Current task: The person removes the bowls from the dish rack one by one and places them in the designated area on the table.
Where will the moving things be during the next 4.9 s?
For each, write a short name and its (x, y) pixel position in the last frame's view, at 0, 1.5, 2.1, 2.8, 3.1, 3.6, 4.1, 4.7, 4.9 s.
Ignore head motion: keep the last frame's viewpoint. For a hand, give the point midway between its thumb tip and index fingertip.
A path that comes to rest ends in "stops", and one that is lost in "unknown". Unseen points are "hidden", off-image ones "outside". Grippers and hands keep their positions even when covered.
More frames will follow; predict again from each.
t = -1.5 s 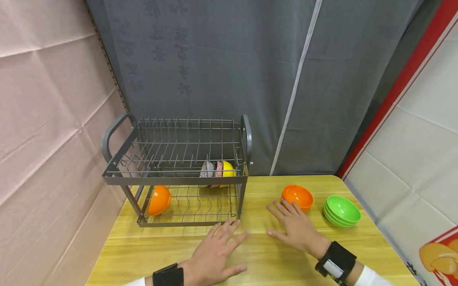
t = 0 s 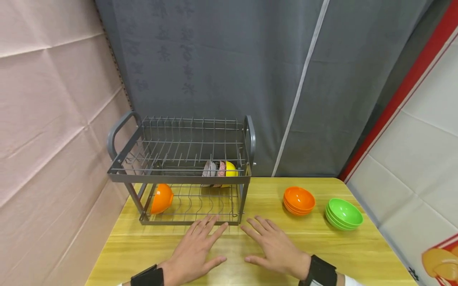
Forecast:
orange plastic bowl: (162, 198) (162, 198) (162, 198) (163, 197) (165, 197) (172, 196) (177, 198) (186, 205) (190, 208)
left hand: (228, 243) (175, 204) (161, 197) (160, 206) (161, 204) (169, 203) (177, 211) (190, 225) (193, 230)

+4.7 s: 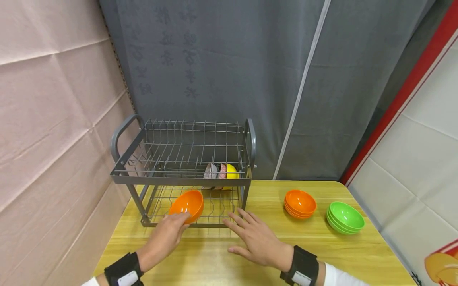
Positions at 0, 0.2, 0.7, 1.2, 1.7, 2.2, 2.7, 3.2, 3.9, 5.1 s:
orange plastic bowl: (188, 206) (191, 209) (204, 222) (206, 223) (208, 224) (209, 225) (216, 228) (225, 227) (247, 225) (278, 209)
left hand: (191, 227) (194, 231) (202, 247) (205, 252) (209, 250) (211, 251) (215, 248) (220, 253) (230, 251) (252, 260)
right hand: (225, 236) (223, 235) (214, 242) (212, 249) (219, 248) (220, 248) (225, 250) (237, 250) (258, 251) (288, 231)

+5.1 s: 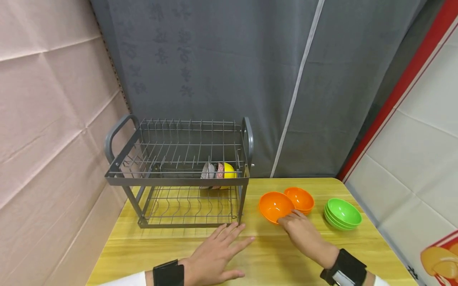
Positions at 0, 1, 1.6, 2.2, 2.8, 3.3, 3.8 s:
orange plastic bowl: (276, 207) (299, 194) stops
left hand: (251, 259) (254, 267) (253, 266) (253, 264) (247, 256) (240, 249) (227, 243)
right hand: (286, 229) (305, 214) (305, 215) (294, 206) (277, 214) (262, 227) (252, 241)

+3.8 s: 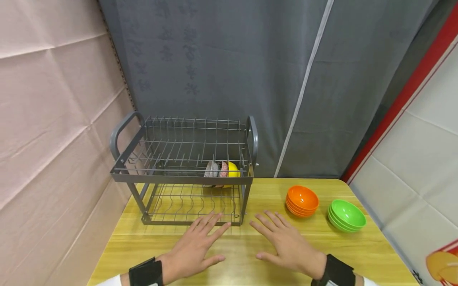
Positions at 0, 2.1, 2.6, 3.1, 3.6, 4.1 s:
purple and white striped bowl: (211, 172) (211, 172) (212, 170) (209, 171) (206, 172) (204, 177)
right hand: (254, 240) (241, 245) stops

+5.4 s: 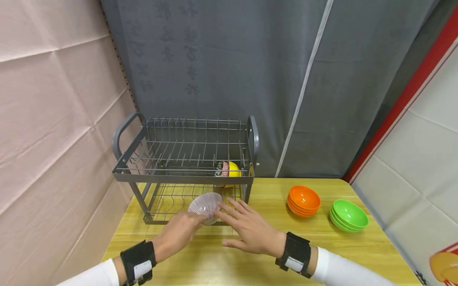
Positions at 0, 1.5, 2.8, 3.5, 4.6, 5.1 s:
purple and white striped bowl: (205, 207) (218, 219) (270, 214) (273, 207) stops
left hand: (206, 226) (214, 244) (247, 255) (247, 253) (244, 255) (243, 254)
right hand: (218, 229) (229, 242) (281, 237) (283, 228) (280, 227) (274, 224)

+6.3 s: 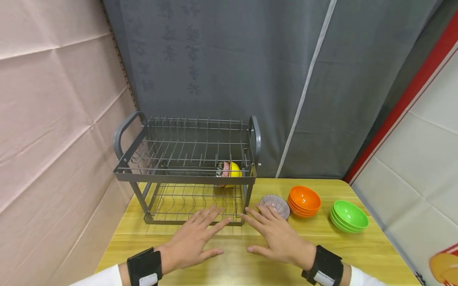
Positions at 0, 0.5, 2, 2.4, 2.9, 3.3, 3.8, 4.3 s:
pink patterned bowl: (224, 172) (224, 172) (224, 172) (224, 170) (224, 170) (223, 168) (219, 168) (214, 174)
left hand: (228, 237) (222, 236) (225, 179) (222, 181) (217, 183) (218, 180) (212, 177) (210, 186)
right hand: (245, 233) (234, 241) (233, 243) (234, 245) stops

